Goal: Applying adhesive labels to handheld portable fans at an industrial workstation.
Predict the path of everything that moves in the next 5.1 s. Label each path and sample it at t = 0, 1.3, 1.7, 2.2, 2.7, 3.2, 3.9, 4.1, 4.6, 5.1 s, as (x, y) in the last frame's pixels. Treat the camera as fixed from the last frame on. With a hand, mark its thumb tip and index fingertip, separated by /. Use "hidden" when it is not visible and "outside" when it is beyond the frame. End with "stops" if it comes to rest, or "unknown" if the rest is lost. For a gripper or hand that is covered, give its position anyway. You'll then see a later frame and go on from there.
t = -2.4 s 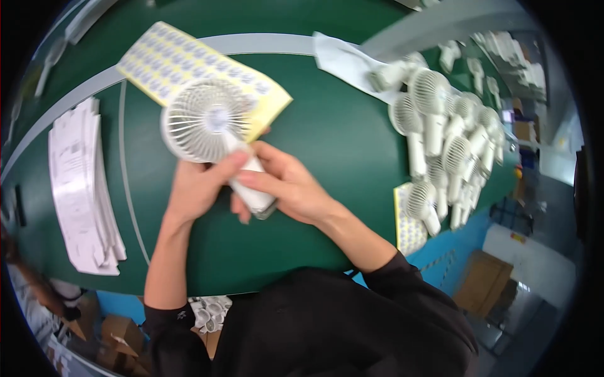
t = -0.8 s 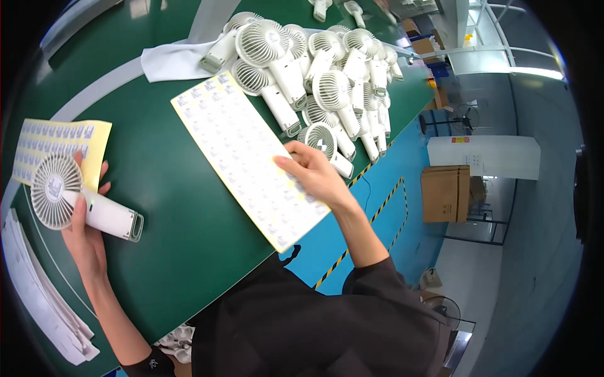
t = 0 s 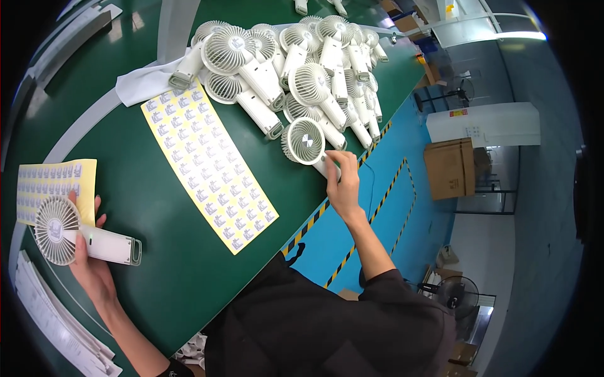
white handheld fan with label: (80, 238) hidden (39, 281) (54, 254) (47, 248) (51, 244) (80, 231) (65, 230) (54, 270) (66, 269)
partly used yellow label sheet: (57, 187) (52, 188) (43, 194) (47, 187) (40, 194) (40, 198) (70, 172) (67, 169) (55, 175) (61, 172)
left hand: (77, 230)/(65, 200) (91, 245)/(87, 204) (103, 238)/(88, 211) (74, 248)/(81, 214) (75, 240)/(72, 206) (70, 249)/(72, 207) (95, 251)/(100, 214) (100, 242)/(102, 211) (73, 260)/(81, 209) (53, 284)/(75, 208)
right hand: (317, 166)/(328, 149) (309, 136)/(307, 124) (114, 263)/(108, 249) (119, 266)/(113, 231) (114, 236)/(111, 235) (117, 250)/(117, 229) (113, 258)/(115, 210) (112, 249)/(116, 212) (117, 269)/(112, 224) (119, 271)/(109, 246)

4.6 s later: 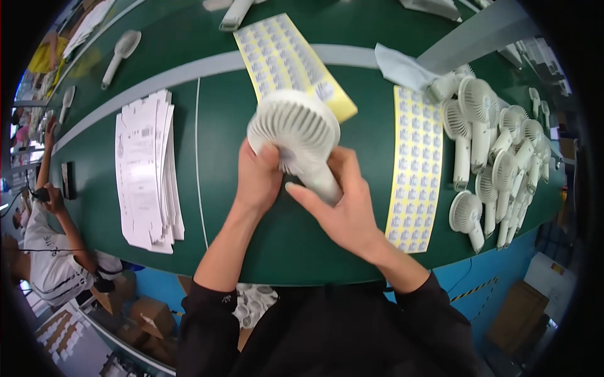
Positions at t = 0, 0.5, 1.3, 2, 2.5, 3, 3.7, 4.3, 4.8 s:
white handheld fan with label: (300, 146) (287, 153) (349, 10) outside stops
partly used yellow label sheet: (293, 68) (293, 70) (250, 77) (262, 76) (265, 77) (285, 86) stops
white handheld fan: (238, 10) (238, 10) (238, 10) outside (330, 21) (385, 98) (368, 115) (296, 159) (300, 154)
left hand: (261, 147)/(285, 114) (199, 144)/(274, 108) (242, 112)/(271, 115) (284, 118)/(294, 100) (288, 122)/(300, 109) (293, 129)/(305, 119) (293, 131)/(301, 114) (329, 177)/(329, 147) (328, 174)/(328, 165)
right hand: (293, 189)/(319, 153) (291, 192)/(309, 167) (351, 31)/(353, 46) (278, 5)/(293, 2) (369, 48)/(352, 47) (387, 116)/(368, 114) (378, 152)/(353, 141) (312, 192)/(307, 187) (309, 194)/(302, 183)

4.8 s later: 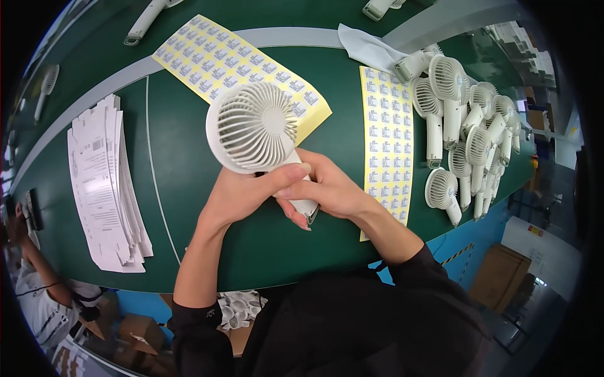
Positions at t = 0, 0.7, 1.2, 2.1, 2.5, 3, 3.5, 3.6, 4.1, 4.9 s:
partly used yellow label sheet: (241, 74) (214, 78) (192, 95) (181, 83) (180, 76) (172, 74) (168, 73) (167, 74) (176, 74) (187, 70)
white handheld fan: (266, 148) (270, 136) (263, 142) (280, 128) (284, 114) (105, 316) (179, 328) hidden hidden hidden
white handheld fan: (151, 16) (151, 16) (151, 16) (151, 16) (151, 16) (151, 16) (151, 16) (151, 16) outside (308, 22)
left hand: (297, 166)/(295, 155) (294, 143)/(263, 114) (286, 142)/(235, 107) (163, 111)/(200, 80) (190, 100)/(212, 78) (230, 79)/(226, 67) (229, 66)/(226, 56) (234, 69)/(226, 59) (223, 93)/(227, 75) (229, 102)/(235, 86)
right hand: (279, 190)/(269, 178) (267, 185)/(267, 159) (261, 190)/(272, 168) (281, 164)/(302, 136) (284, 155)/(305, 131) (158, 287)/(137, 263) (182, 312)/(172, 297) (164, 311)/(156, 299) outside (324, 27)/(306, 48)

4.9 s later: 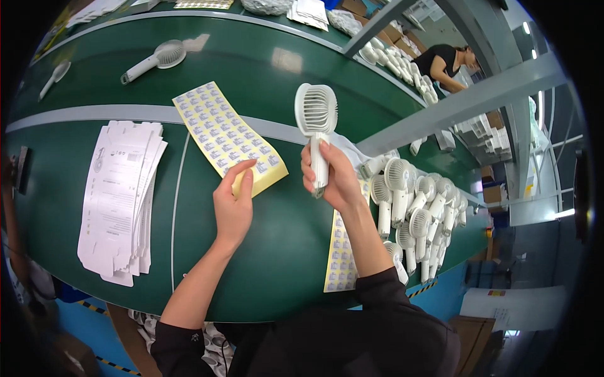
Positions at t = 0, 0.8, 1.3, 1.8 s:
partly used yellow label sheet: (226, 137) (241, 143) (251, 127) (273, 139)
white handheld fan: (317, 134) (258, 199) (261, 173) (239, 179)
left hand: (250, 171)/(254, 162) (280, 209)/(276, 186) (270, 196)/(272, 185) (255, 200)/(266, 185)
right hand: (324, 138)/(309, 149) (269, 224)/(259, 209) (262, 211)/(267, 191) (244, 220)/(257, 197)

